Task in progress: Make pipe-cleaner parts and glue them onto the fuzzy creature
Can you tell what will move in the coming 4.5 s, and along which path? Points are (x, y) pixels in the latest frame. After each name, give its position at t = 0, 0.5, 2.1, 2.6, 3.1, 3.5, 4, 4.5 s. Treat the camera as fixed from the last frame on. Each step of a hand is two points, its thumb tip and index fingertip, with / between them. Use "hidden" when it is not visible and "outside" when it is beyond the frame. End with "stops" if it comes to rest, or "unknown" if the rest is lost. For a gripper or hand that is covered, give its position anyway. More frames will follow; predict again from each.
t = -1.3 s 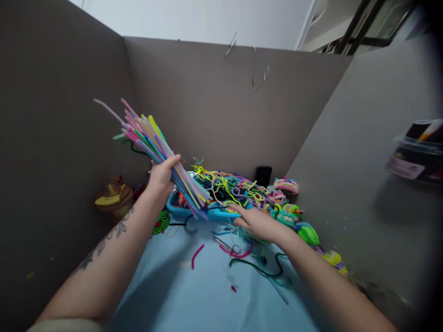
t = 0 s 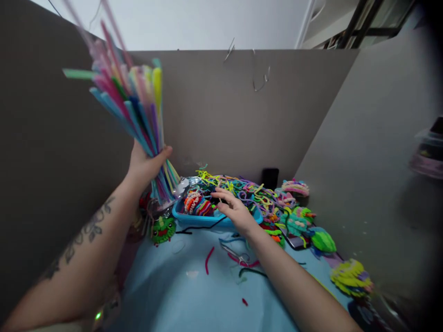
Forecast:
bundle of straight pastel pipe cleaners: (142, 129) (187, 163) (183, 173) stops
left hand: (174, 154)/(168, 148) (192, 169)/(189, 156) (195, 185)/(195, 171) (190, 188)/(193, 170) unknown
right hand: (216, 204)/(210, 196) (224, 234)/(218, 229) (226, 185)/(225, 183) (195, 193)/(193, 190) (234, 193)/(231, 195) (247, 224)/(237, 205) (238, 219)/(228, 201) (229, 196)/(230, 194)

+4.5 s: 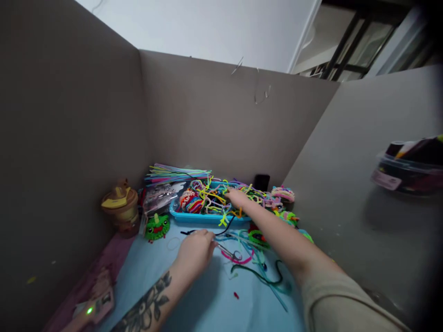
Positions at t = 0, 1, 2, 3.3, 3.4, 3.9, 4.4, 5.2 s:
light green pipe cleaner: hidden (200, 248) (213, 252) (213, 255) (214, 254) (213, 254) (213, 248) (209, 245)
left hand: (213, 243)/(212, 244) (201, 239)/(204, 243) (207, 244)/(208, 248) (199, 248)/(200, 249) (198, 250)/(201, 249) (197, 248)/(201, 248) (191, 246)/(193, 241) (182, 243)/(183, 236)
right hand: (224, 197)/(225, 195) (205, 252)/(205, 261) (222, 252)/(219, 252) (226, 251)/(222, 255) (227, 250)/(222, 252) (227, 247)/(226, 252) stops

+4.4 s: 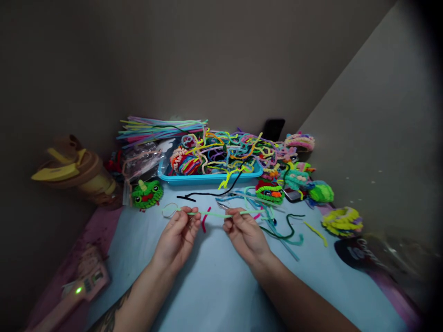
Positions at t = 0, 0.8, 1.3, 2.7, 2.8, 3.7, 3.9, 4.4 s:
light green pipe cleaner: (214, 215) (208, 213) (211, 209) (213, 206) (213, 205) (216, 264) (208, 268) (210, 267)
left hand: (187, 214)/(188, 210) (175, 212)/(174, 205) (176, 211)/(175, 205) (164, 205)/(167, 198) (164, 205)/(166, 197) (199, 217)/(198, 215) (203, 221)/(203, 224) (211, 229)/(209, 229)
right hand: (234, 212)/(231, 214) (232, 214)/(231, 215) (247, 205)/(247, 207) (269, 192)/(266, 195) (269, 192)/(269, 193) (230, 209)/(234, 208) (214, 217)/(214, 218) (212, 229)/(218, 227)

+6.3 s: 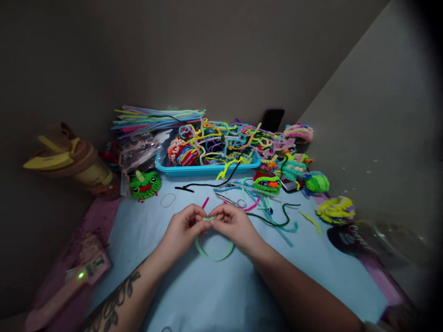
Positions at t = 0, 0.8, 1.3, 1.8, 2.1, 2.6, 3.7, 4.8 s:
light green pipe cleaner: (215, 259) (216, 260) (218, 257) (215, 259) (215, 259) (213, 259) (216, 233) (212, 264)
left hand: (211, 223)/(206, 220) (211, 221)/(210, 222) (211, 228)/(211, 216) (206, 225)/(217, 216) (206, 224)/(215, 216) (205, 222)/(205, 222) (214, 229)/(209, 231) (205, 226)/(209, 223)
right hand: (209, 222)/(210, 217) (212, 217)/(215, 216) (213, 217)/(218, 218) (213, 220)/(217, 220) (214, 222)/(218, 220) (208, 223)/(213, 223) (216, 232)/(218, 233) (212, 225)/(215, 225)

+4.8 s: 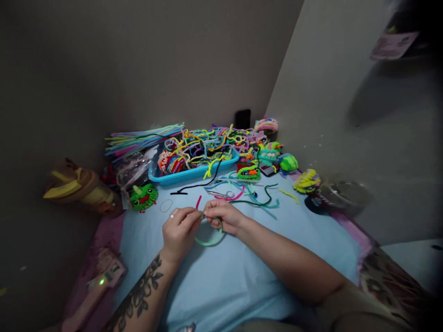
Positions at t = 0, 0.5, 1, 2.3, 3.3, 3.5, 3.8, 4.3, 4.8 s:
light green pipe cleaner: (209, 244) (212, 248) (213, 247) (213, 247) (211, 249) (211, 248) (212, 247) (216, 246) (220, 247)
left hand: (198, 217)/(202, 214) (202, 213)/(200, 220) (200, 213)/(198, 209) (205, 216)/(203, 220) (202, 217)/(202, 213) (202, 216)/(202, 213) (200, 216)/(203, 213) (204, 215)/(201, 221) (207, 224)/(204, 225)

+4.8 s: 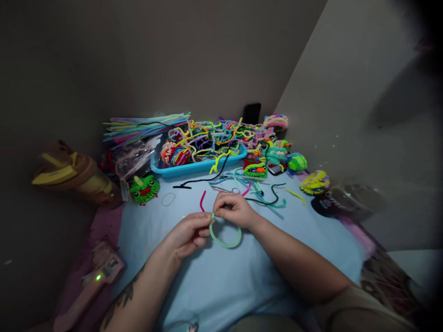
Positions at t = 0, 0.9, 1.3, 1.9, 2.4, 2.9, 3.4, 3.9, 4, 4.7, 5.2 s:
light green pipe cleaner: (228, 246) (220, 238) (214, 231) (220, 235) (216, 245) (216, 248) (216, 242) (214, 234) stops
left hand: (214, 221)/(210, 222) (205, 204)/(212, 209) (202, 204)/(203, 206) (206, 205)/(203, 203) (208, 208)/(207, 214) (209, 208)/(207, 217) (208, 209)/(207, 215) stops
right hand: (212, 212)/(214, 216) (214, 200)/(217, 201) (216, 197)/(218, 197) (214, 199)/(217, 199) (209, 209)/(210, 207) (213, 211)/(211, 213) (213, 211)/(212, 211) (209, 213)/(210, 213) (209, 211)/(210, 213) (209, 208)/(212, 210) (210, 206)/(207, 206)

